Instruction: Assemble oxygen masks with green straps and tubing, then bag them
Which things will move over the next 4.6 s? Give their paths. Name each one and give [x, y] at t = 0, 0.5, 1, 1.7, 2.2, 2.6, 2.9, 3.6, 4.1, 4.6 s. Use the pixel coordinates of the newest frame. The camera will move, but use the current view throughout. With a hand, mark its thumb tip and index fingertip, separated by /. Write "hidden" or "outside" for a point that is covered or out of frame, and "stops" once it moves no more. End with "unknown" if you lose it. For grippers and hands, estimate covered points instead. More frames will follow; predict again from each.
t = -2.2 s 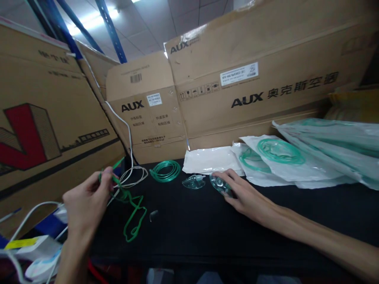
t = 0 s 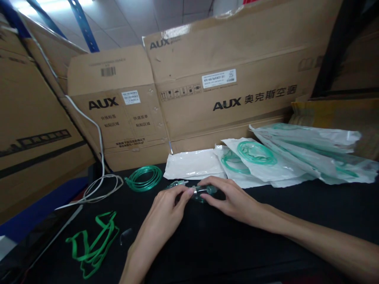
clear oxygen mask: [203, 193] [202, 194] [203, 197] [206, 199] [208, 196] [208, 197] [210, 202] [209, 202] [205, 194] [207, 193]
left hand: [192, 190]/[194, 198] [193, 188]/[196, 198] [197, 192]/[199, 199] [195, 193]/[194, 195] [199, 191]/[203, 198] [200, 190]/[204, 196] [200, 194]/[202, 193] [203, 203]/[204, 190] [199, 198]/[199, 189] [198, 199]/[199, 191]
right hand: [203, 197]/[198, 188] [199, 195]/[190, 192] [198, 199]/[197, 198] [198, 193]/[194, 196] [202, 190]/[194, 191] [202, 188]/[195, 194] [200, 190]/[199, 200] [202, 186]/[203, 191] [204, 201]/[199, 190] [202, 194]/[200, 192]

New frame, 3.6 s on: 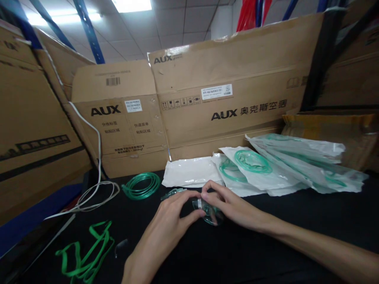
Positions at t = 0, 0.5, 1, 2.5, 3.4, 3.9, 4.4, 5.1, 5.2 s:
clear oxygen mask: [209, 211] [205, 202] [206, 202] [203, 217] [195, 187] [183, 195] [181, 197] [179, 199] [179, 199]
metal nose clip: [199, 204] [195, 200] [198, 201] [118, 243] hidden hidden hidden hidden hidden
left hand: [203, 212]/[204, 198] [198, 206]/[198, 197] [197, 207]/[199, 199] [128, 240]/[126, 242] [177, 196]/[180, 190] [176, 200]/[179, 187] [170, 200]/[177, 189] [169, 198]/[174, 189] [169, 198]/[174, 190]
right hand: [203, 194]/[203, 199] [204, 209]/[199, 198] [202, 203]/[199, 200] [201, 221]/[198, 215] [192, 191]/[188, 181] [186, 198]/[182, 187] [187, 199]/[179, 188] [188, 201]/[178, 191] [188, 202]/[177, 191]

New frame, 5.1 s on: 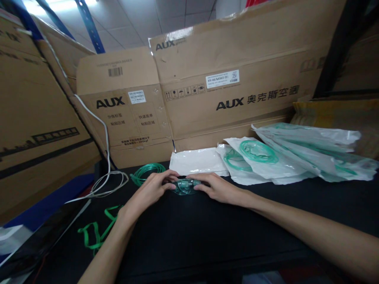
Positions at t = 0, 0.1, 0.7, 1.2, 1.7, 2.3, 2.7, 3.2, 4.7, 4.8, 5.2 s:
white and clear plastic pouch: [235, 163] [235, 163] [235, 163] [235, 163] [235, 163] [235, 163] [235, 163] [235, 163] [241, 162] [241, 159] [239, 148]
pouch with mask and tubing: [262, 158] [262, 158] [262, 158] [262, 158] [262, 158] [262, 158] [262, 158] [262, 158] [273, 155] [273, 155] [270, 159]
coiled green tubing: [236, 161] [236, 161] [236, 161] [236, 161] [236, 161] [236, 161] [236, 161] [236, 161] [240, 156] [240, 155] [240, 144]
left hand: [175, 185]/[180, 177] [175, 185]/[179, 178] [176, 185]/[179, 180] [176, 187]/[179, 180] [172, 187]/[176, 180] [172, 188]/[176, 180] [171, 186]/[176, 180] [171, 187]/[175, 181] [230, 153]/[226, 152] unknown
right hand: [194, 188]/[184, 179] [194, 189]/[183, 179] [193, 190]/[182, 179] [193, 191]/[181, 179] [194, 186]/[183, 179] [193, 186]/[181, 177] [196, 183]/[184, 185] [193, 187]/[183, 182] [246, 150]/[243, 147] [248, 147]/[246, 146] [246, 148]/[250, 149]

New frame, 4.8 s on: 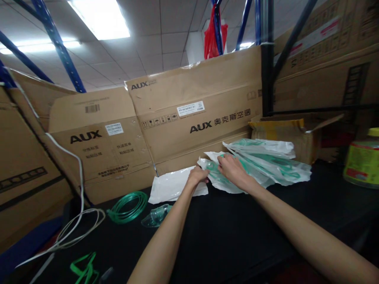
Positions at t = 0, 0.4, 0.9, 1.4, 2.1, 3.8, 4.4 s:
white and clear plastic pouch: [216, 177] [209, 168] [177, 172] [166, 165] [180, 173] [181, 182] [185, 183]
pouch with mask and tubing: [240, 170] [238, 173] [234, 172] [227, 176] stops
coiled green tubing: [214, 172] [209, 165] [176, 167] [165, 162] [181, 171] [234, 152] [234, 152]
clear mask with green strap: hidden hidden [168, 160] [157, 156] [172, 166] [241, 139] [239, 139]
right hand: [221, 165]/[219, 163] [219, 165]/[222, 165] [211, 169]/[216, 173] [181, 180]/[181, 175] [188, 171]/[190, 173] [220, 155]/[213, 160] [219, 155]/[214, 161]

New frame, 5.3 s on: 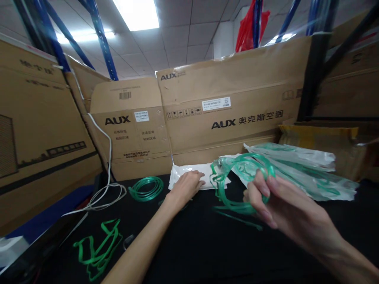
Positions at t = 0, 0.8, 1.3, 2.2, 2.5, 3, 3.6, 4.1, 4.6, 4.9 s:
coiled green tubing: [244, 184] [244, 230] [245, 232] [242, 232] [241, 235] [239, 230] [238, 232] [241, 234] [240, 238] [239, 240]
clear mask with green strap: [222, 172] [211, 215] [215, 214] [214, 212] [212, 216] [191, 225] [184, 231] stops
left hand: [205, 182]/[206, 178] [202, 218]/[198, 207] [219, 199]/[216, 204] [219, 207]/[218, 211] [214, 216]/[214, 214] [201, 217]/[201, 224] [207, 206]/[209, 206] [219, 202]/[225, 204] [234, 223]/[232, 211] [229, 218]/[230, 215]
right hand: [269, 176]/[268, 200] [248, 209]/[244, 198] [226, 211]/[222, 207] [226, 207]/[222, 210] [224, 212]/[228, 223] [224, 208]/[222, 210] [227, 211]/[223, 209] [233, 213]/[230, 218] [232, 217]/[227, 219] [237, 212]/[231, 202]

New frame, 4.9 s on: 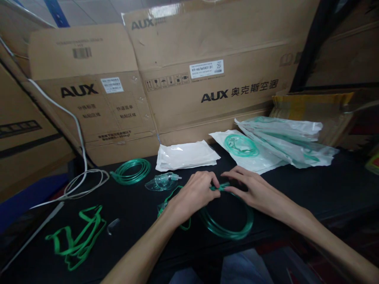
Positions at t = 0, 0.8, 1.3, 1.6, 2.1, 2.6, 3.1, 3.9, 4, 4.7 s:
coiled green tubing: [227, 211] [227, 210] [179, 150] [129, 161] [131, 170] stops
clear mask with green strap: [172, 208] [172, 208] [172, 208] [172, 208] [172, 208] [172, 208] [175, 208] [195, 179] [195, 170] [198, 182]
left hand: [218, 192]/[219, 189] [217, 186]/[217, 183] [166, 139]/[168, 139] [122, 151]/[119, 153] [134, 166]/[127, 164] [148, 168]/[143, 167] [164, 209]/[167, 196] [189, 184]/[189, 181] [187, 182]/[189, 187] [190, 187]/[189, 201]
right hand: [225, 186]/[220, 177] [218, 183]/[217, 179] [239, 157]/[228, 165] [234, 160]/[224, 170] [230, 163]/[222, 174] [229, 166]/[221, 178] [191, 200]/[191, 202] [196, 184]/[197, 183] [197, 175]/[200, 176] [195, 187]/[193, 183]

